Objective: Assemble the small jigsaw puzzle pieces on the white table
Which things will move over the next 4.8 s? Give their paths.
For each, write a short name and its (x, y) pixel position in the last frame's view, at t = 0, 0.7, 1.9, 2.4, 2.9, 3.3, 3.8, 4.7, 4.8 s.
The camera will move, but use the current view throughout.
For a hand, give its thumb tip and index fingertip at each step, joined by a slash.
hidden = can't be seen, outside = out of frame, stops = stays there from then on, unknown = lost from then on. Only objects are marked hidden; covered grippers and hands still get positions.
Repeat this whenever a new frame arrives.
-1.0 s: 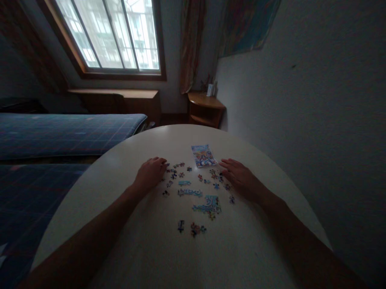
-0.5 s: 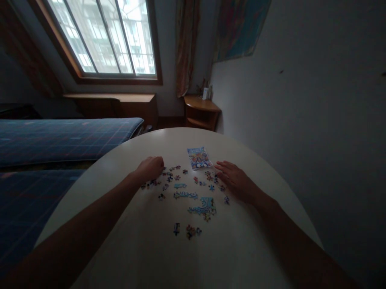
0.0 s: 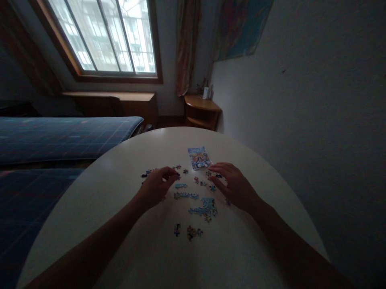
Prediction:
dark blue jigsaw piece: (179, 177) (189, 198) stops
left hand: (176, 175)/(176, 177) (186, 200)/(191, 201) (187, 205)/(187, 202) stops
right hand: (210, 178)/(207, 171) (192, 203)/(188, 195) (193, 204)/(190, 197) stops

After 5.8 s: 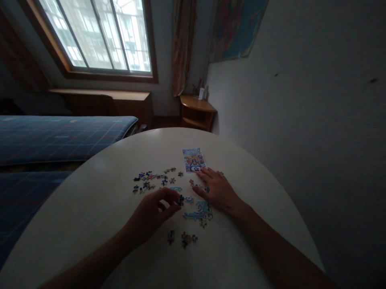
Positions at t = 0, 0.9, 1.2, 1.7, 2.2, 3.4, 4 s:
right hand: (192, 189)/(195, 172) (186, 204)/(182, 195) (186, 202)/(182, 194) (181, 208)/(189, 203) (179, 213)/(181, 198) (180, 213)/(182, 201) (182, 214)/(184, 204)

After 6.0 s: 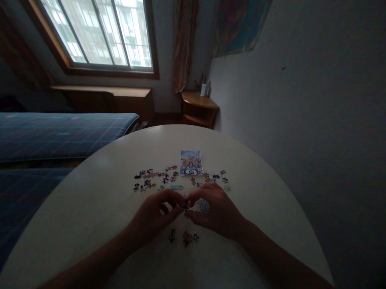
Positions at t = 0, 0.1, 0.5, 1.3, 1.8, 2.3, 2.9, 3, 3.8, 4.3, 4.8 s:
dark blue jigsaw piece: (186, 205) (186, 205) (187, 206) (186, 204) (184, 204) (179, 210) (173, 205) (172, 206) (175, 215) (177, 217) (187, 215)
left hand: (181, 207)/(183, 204) (181, 207)/(183, 205) (182, 207)/(183, 206) (182, 205)/(180, 207) (180, 206)/(180, 204) (174, 216)/(176, 212) (168, 207)/(172, 206) (166, 208)/(170, 206) (168, 218)/(173, 216) (172, 220)/(177, 217) (167, 239)/(173, 225)
right hand: (188, 213)/(187, 202) (188, 213)/(187, 203) (188, 213)/(188, 203) (191, 210)/(184, 201) (189, 206)/(183, 203) (185, 213)/(184, 211) (188, 207)/(185, 205) (189, 205)/(185, 204) (189, 209)/(185, 205) (184, 218)/(181, 211) (194, 220)/(180, 216)

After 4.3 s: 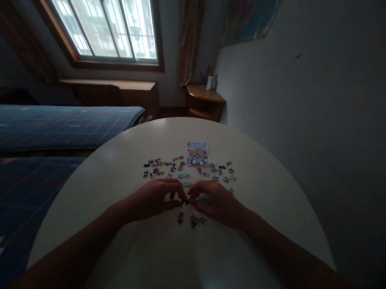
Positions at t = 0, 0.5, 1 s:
dark blue jigsaw piece: (185, 201) (194, 201) (194, 203)
left hand: (180, 204)/(184, 202) (175, 220)/(181, 209) (175, 217)/(181, 216)
right hand: (192, 202)/(188, 196) (201, 204)/(188, 201) (195, 202)/(192, 199)

